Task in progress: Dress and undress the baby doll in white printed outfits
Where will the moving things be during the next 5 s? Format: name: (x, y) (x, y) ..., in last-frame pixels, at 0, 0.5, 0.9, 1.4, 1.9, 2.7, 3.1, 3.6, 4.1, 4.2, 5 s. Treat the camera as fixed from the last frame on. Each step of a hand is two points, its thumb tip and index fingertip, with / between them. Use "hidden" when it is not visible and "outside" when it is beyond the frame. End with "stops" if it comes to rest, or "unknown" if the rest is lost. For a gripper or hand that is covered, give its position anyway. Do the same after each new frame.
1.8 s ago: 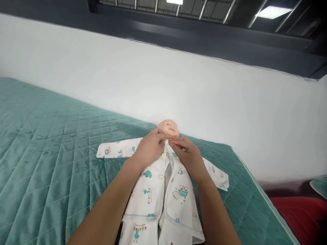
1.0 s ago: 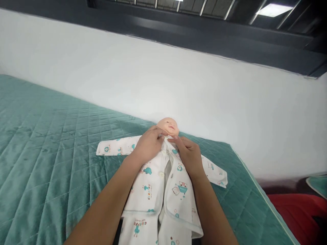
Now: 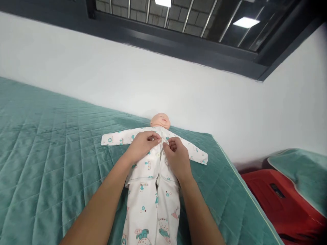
left hand: (161, 139)/(162, 140) (163, 137)/(165, 140) (165, 138)/(165, 136) (166, 139)/(166, 136) (161, 142)/(165, 139) (160, 142)/(162, 137) (158, 140)/(159, 138) (155, 139)/(164, 140) (156, 138)/(161, 138) (159, 141)/(161, 143) (160, 153)/(160, 156)
right hand: (165, 142)/(167, 143) (166, 141)/(165, 140) (165, 142)/(165, 138) (159, 146)/(162, 139) (159, 148)/(161, 137) (159, 149)/(159, 138) (159, 149)/(160, 138) (160, 149)/(162, 136) (160, 151)/(165, 148) (159, 155)/(166, 159) (167, 156)/(170, 162)

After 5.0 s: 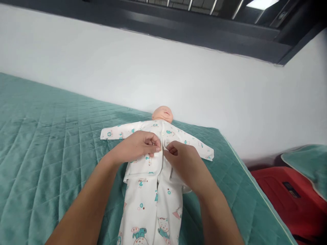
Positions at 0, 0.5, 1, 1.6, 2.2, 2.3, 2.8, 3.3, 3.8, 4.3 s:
left hand: (161, 148)/(160, 152) (164, 148)/(162, 152) (164, 150)/(162, 153) (161, 153)/(162, 154) (157, 153)/(160, 149) (156, 154)/(159, 149) (159, 144)/(157, 152) (129, 135)/(126, 124) (124, 177)/(131, 160) outside
right hand: (169, 151)/(172, 158) (166, 146)/(167, 155) (166, 145)/(165, 157) (170, 141)/(169, 150) (164, 153)/(167, 150) (167, 151)/(170, 148) (183, 137)/(184, 130) (189, 146)/(196, 138) (183, 197)/(183, 173) outside

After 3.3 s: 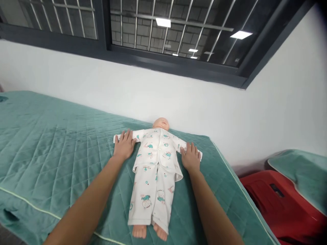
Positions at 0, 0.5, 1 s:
left hand: (135, 139)/(133, 131) (134, 167)/(138, 156) (130, 230)/(136, 218)
right hand: (182, 148)/(187, 143) (175, 179)/(175, 165) (152, 226)/(147, 213)

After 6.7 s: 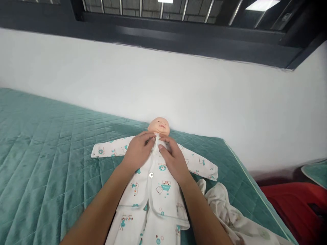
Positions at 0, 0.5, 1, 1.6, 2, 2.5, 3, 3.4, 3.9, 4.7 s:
left hand: (153, 138)/(159, 136) (154, 138)/(160, 137) (154, 138)/(161, 136) (154, 139)/(159, 139) (153, 139)/(158, 139) (154, 138)/(160, 137) (158, 142)/(163, 140) (153, 152)/(157, 153) (158, 154)/(155, 158) (149, 183)/(153, 179)
right hand: (161, 145)/(160, 139) (161, 145)/(160, 139) (160, 147)/(157, 138) (161, 146)/(156, 135) (162, 145)/(157, 138) (162, 144)/(155, 142) (162, 144)/(162, 136) (159, 162)/(160, 151) (159, 167)/(160, 159) (155, 176)/(161, 155)

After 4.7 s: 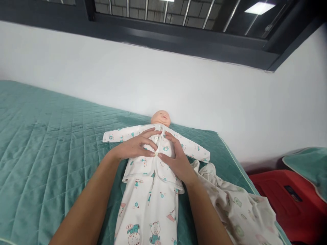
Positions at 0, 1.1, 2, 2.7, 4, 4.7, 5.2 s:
baby doll in white printed pajamas: (154, 162) (154, 162) (154, 162) (154, 162) (154, 162) (159, 160) (162, 160)
white printed button-up baby jacket: (156, 154) (155, 153) (138, 148) (132, 155) (128, 150) (128, 151) (129, 154)
left hand: (156, 156)/(159, 154) (160, 152)/(159, 153) (147, 131)/(144, 133) (140, 130)/(141, 125) (128, 129)/(131, 126) (130, 128)/(131, 127) (125, 127)/(130, 124)
right hand: (161, 153)/(165, 137) (160, 152)/(160, 140) (177, 142)/(176, 143) (184, 145)/(182, 137) (180, 144)/(183, 137) (133, 133)/(132, 129) (135, 133)/(133, 128)

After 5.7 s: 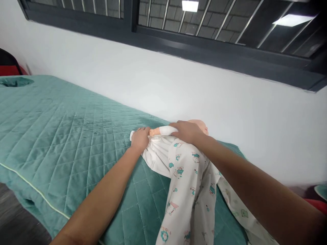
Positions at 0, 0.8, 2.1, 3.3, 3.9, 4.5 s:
baby doll in white printed pajamas: (193, 167) (186, 168) (179, 172) (169, 165) (168, 160) (168, 162)
white printed button-up baby jacket: (156, 155) (154, 156) (208, 174) (205, 170) (204, 168) (207, 169)
left hand: (145, 134)/(150, 132) (158, 137)/(161, 129) (210, 152)/(208, 151) (205, 151)/(206, 146) (201, 137)/(202, 135) (211, 147)/(211, 148)
right hand: (173, 132)/(170, 130) (203, 142)/(202, 137) (212, 150)/(208, 148) (219, 150)/(214, 150) (225, 148)/(220, 149) (225, 147)/(219, 148)

